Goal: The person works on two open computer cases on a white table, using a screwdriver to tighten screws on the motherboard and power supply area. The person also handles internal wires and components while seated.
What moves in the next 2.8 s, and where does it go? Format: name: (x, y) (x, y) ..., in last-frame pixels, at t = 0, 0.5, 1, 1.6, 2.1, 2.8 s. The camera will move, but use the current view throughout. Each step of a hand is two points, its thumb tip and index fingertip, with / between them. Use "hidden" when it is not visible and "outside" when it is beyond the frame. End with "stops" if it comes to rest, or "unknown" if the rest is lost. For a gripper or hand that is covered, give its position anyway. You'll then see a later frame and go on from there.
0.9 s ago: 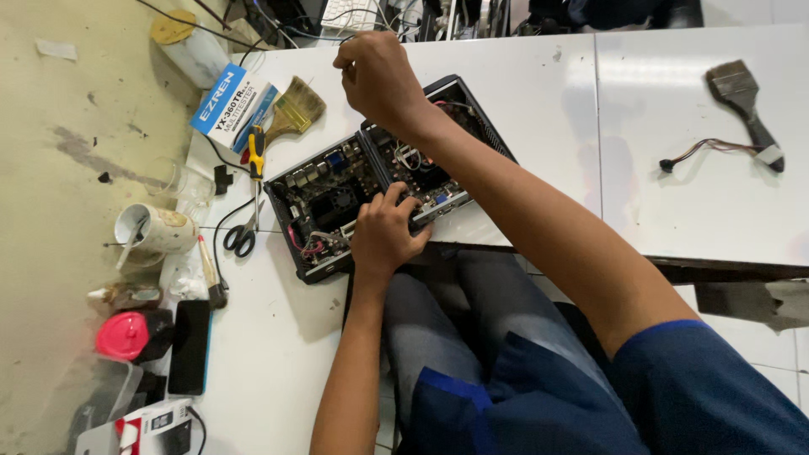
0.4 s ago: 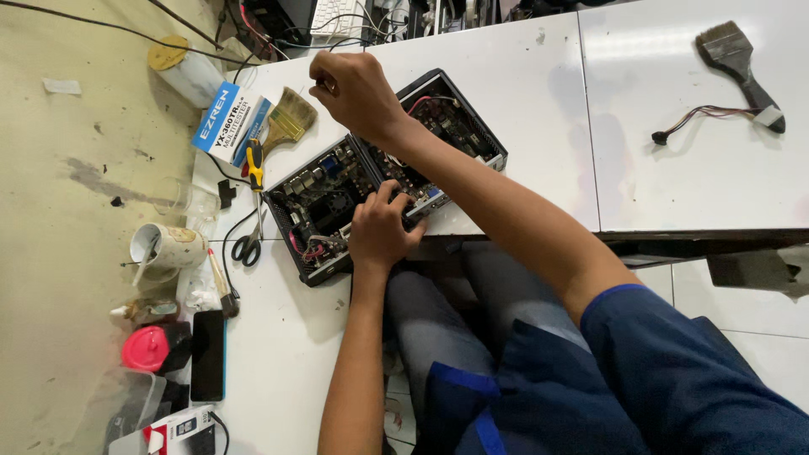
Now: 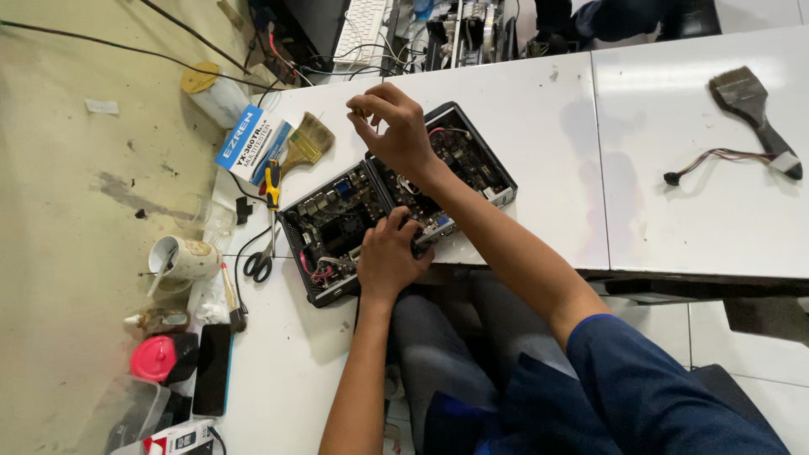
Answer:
right hand: (349, 113)/(347, 105) (357, 109)/(358, 95) (372, 106)/(370, 93) (350, 119)/(350, 99) (350, 111)/(350, 92) (347, 113)/(336, 102)

